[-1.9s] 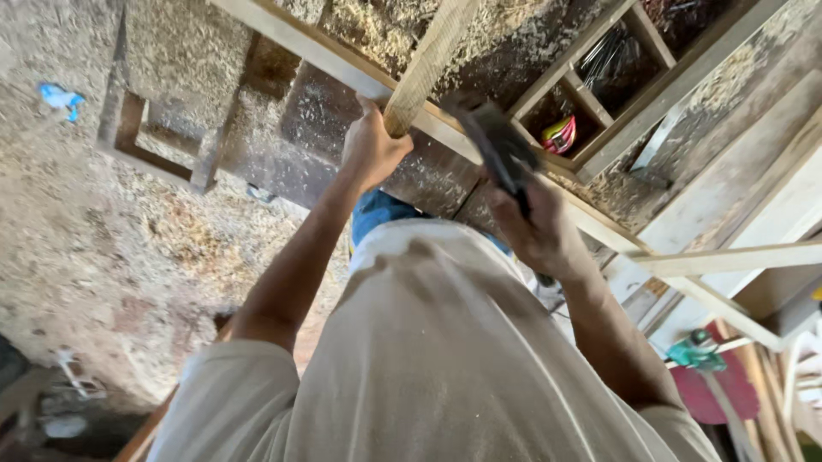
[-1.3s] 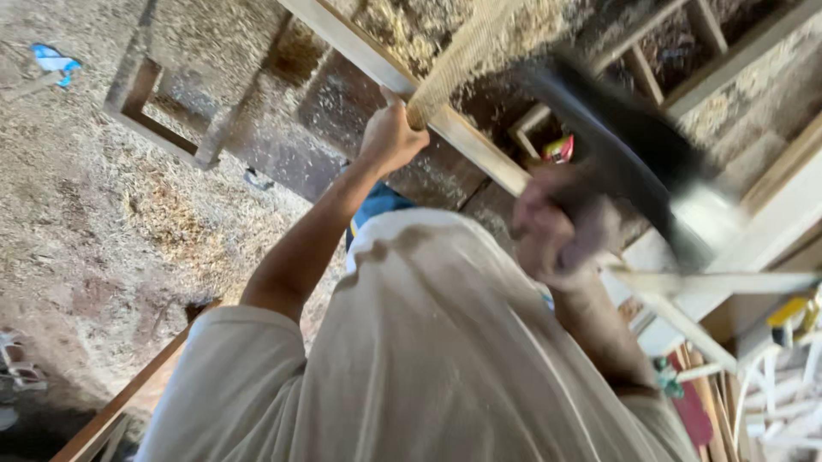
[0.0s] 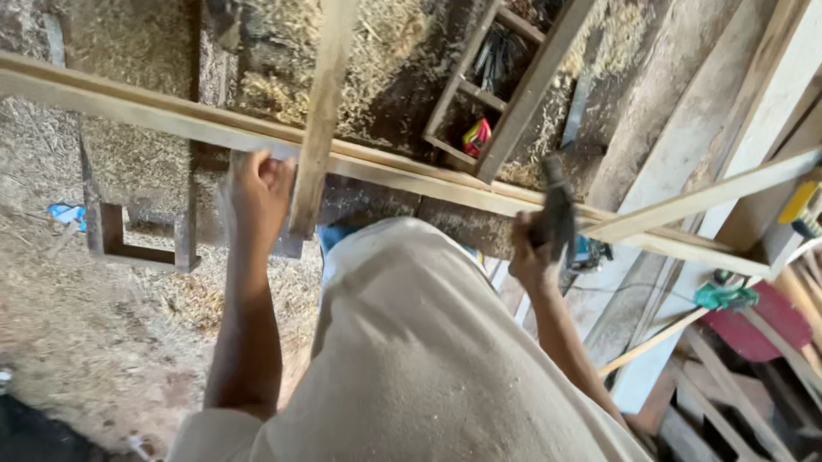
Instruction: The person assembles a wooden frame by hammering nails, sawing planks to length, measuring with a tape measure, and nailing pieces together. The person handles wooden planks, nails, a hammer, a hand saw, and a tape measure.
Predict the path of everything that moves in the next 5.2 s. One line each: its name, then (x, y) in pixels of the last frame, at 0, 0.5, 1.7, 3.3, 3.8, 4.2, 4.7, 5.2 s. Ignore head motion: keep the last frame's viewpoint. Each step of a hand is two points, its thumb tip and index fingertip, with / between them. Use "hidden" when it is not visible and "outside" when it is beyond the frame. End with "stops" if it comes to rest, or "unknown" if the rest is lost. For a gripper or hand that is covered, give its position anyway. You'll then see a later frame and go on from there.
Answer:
claw hammer: (555, 218) (552, 199) (582, 193) (299, 179) (304, 193) (328, 189) (340, 194) (582, 143)
left hand: (308, 151)/(278, 136) outside (294, 98)/(293, 96) (310, 195)/(286, 191) (311, 196)/(288, 192) (312, 196)/(288, 193) (315, 185)/(289, 186) (318, 182)/(293, 188)
right hand: (511, 204)/(512, 208) (551, 209)/(564, 202) (544, 200)/(537, 204) (342, 211)/(351, 211) (346, 217)/(354, 203) (352, 200)/(368, 189) (387, 228)/(400, 220) (562, 157)/(540, 172)

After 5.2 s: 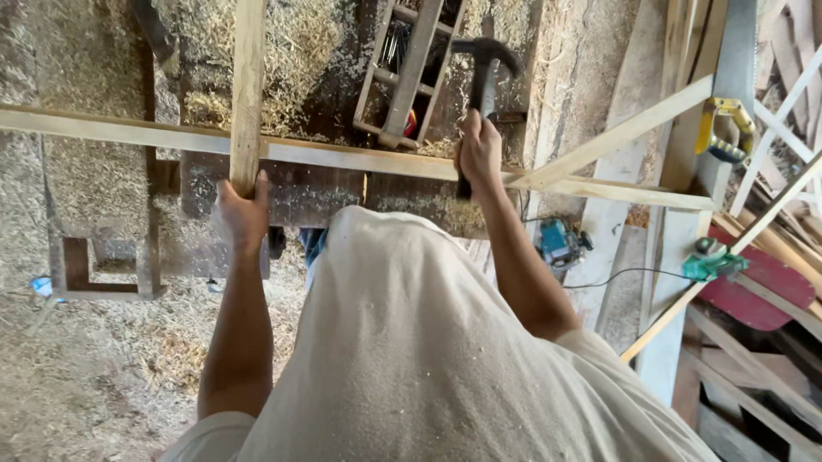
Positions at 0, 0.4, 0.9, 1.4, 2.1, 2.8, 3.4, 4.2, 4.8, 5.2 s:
claw hammer: (479, 96) (442, 125) stops
yellow-handled hand saw: (733, 80) (733, 80) (733, 80) (726, 49) (302, 191) (293, 161) (321, 181) (252, 169) (243, 162) (314, 177)
left hand: (264, 178)/(243, 188) (268, 176)/(240, 183) (265, 187)/(227, 184) (227, 187)/(225, 195) (212, 178)/(239, 202) (241, 184)/(249, 207) (242, 179)/(246, 194) (253, 191)/(254, 198) (251, 188)/(252, 197) (240, 185)/(264, 208)
right hand: (466, 111)/(454, 131) (491, 105)/(488, 120) (707, 107)/(724, 95) (731, 66)/(705, 46) (325, 208)/(309, 174) (341, 205)/(331, 168) (341, 195)/(324, 167) (283, 180)/(290, 176) (261, 178)/(266, 174) (368, 188)/(354, 169)

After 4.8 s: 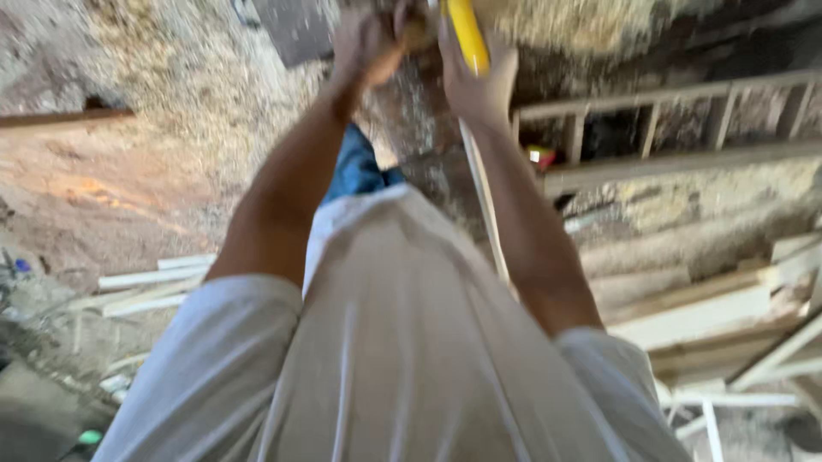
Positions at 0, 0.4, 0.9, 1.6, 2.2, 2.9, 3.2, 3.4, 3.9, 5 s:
yellow-handled hand saw: (460, 26) (479, 135) (468, 78) (456, 17) (447, 3) (465, 67) (454, 42) (462, 61) (447, 17) (448, 53)
left hand: (412, 17)/(400, 20) (411, 1)/(393, 41) (413, 12)/(399, 34) (413, 2)/(402, 17) (415, 10)/(414, 12) (417, 7)/(403, 27) (421, 13)/(406, 19) (417, 8)/(402, 7) (415, 2)/(407, 36) (405, 13)/outside
right hand: (449, 63)/(455, 63) (493, 205)/(508, 178) (477, 128)/(483, 105) (448, 51)/(458, 54) (446, 52)/(453, 66) (466, 116)/(472, 100) (462, 109)/(475, 88) (462, 113)/(476, 84) (442, 51)/(451, 57) (447, 107)/(461, 92)

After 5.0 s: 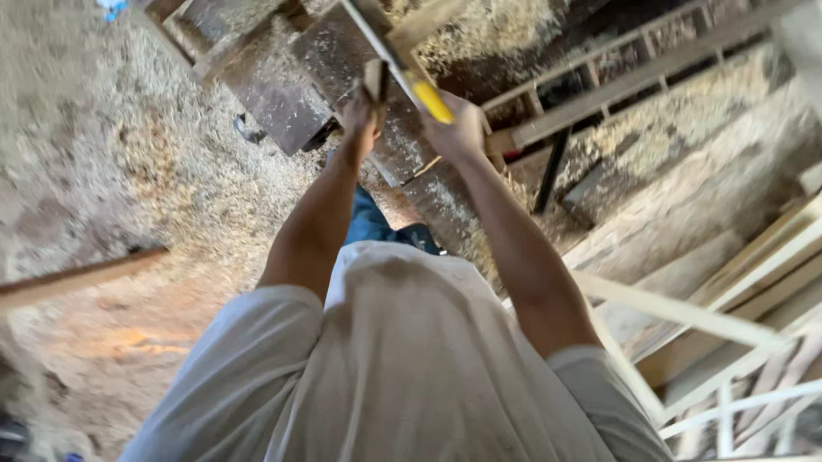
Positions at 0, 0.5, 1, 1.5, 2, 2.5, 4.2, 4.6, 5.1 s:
yellow-handled hand saw: (405, 71) (447, 236) outside (329, 448) outside outside outside outside outside
short wooden offcut: (374, 82) (336, 202) (405, 204) (426, 278) outside hidden hidden hidden hidden
left hand: (367, 70)/(359, 70) (353, 197)/(330, 215) (406, 229)/(402, 207) (446, 291)/(423, 286) outside (778, 352)/(768, 336) outside/(784, 195) outside/(789, 145) (781, 152)/(769, 133)
right hand: (417, 108)/(424, 98) (485, 291)/(482, 291) outside outside outside outside outside outside outside

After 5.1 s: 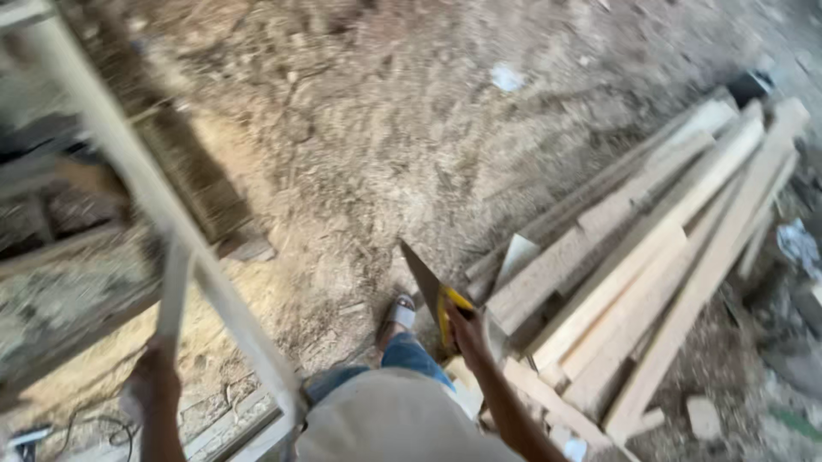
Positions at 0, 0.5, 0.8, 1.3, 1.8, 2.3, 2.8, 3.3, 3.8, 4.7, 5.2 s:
yellow-handled hand saw: (434, 293) (438, 190) (401, 136) (376, 41) outside outside outside outside outside outside outside
left hand: (163, 350)/(159, 330) (174, 276)/(172, 286) (301, 196)/(300, 198) (254, 167)/(256, 186) (292, 175)/(304, 179) (239, 152)/(254, 153) (207, 142)/(221, 141) (185, 104)/(198, 103) (102, 59)/(113, 48) (86, 89)/(97, 82) (91, 89)/(103, 92)
right hand: (454, 307)/(455, 324) (461, 184)/(457, 211) (467, 123)/(449, 143) (427, 21)/(394, 36) outside outside outside outside outside outside outside

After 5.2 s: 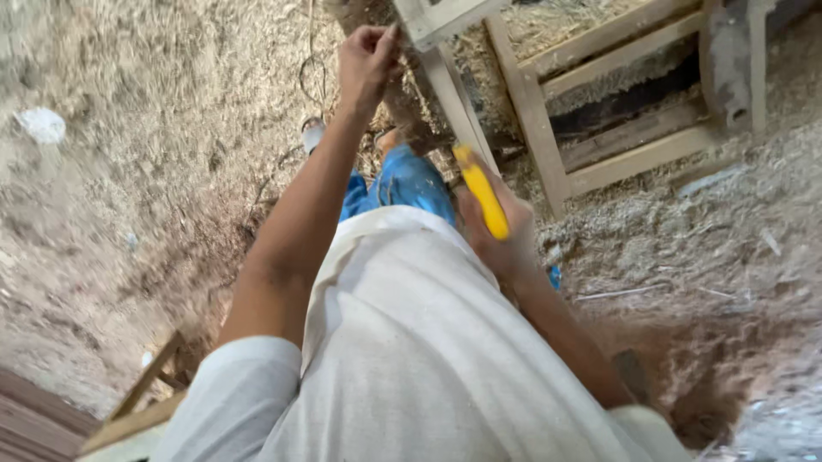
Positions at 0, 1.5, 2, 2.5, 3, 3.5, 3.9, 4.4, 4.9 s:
yellow-handled hand saw: (456, 141) (448, 112) (438, 91) (429, 54) (425, 50) (432, 45) (426, 42) (430, 75) (448, 52)
left hand: (395, 33)/(396, 44) (401, 29)/(403, 42) (399, 20)/(395, 38) (403, 16)/(397, 37) (399, 8)/(402, 23) (403, 7)/(398, 28) (399, 13)/(399, 33) (389, 16)/(395, 25) (269, 133)/(276, 150)
right hand: (459, 179)/(469, 140) (454, 152)/(457, 144) (445, 130)/(453, 129) (431, 96)/(436, 105) (424, 77)/(428, 89) (408, 53)/(412, 56) (445, 81)/(427, 59) (432, 112)/(437, 109) (533, 116)/(483, 116)

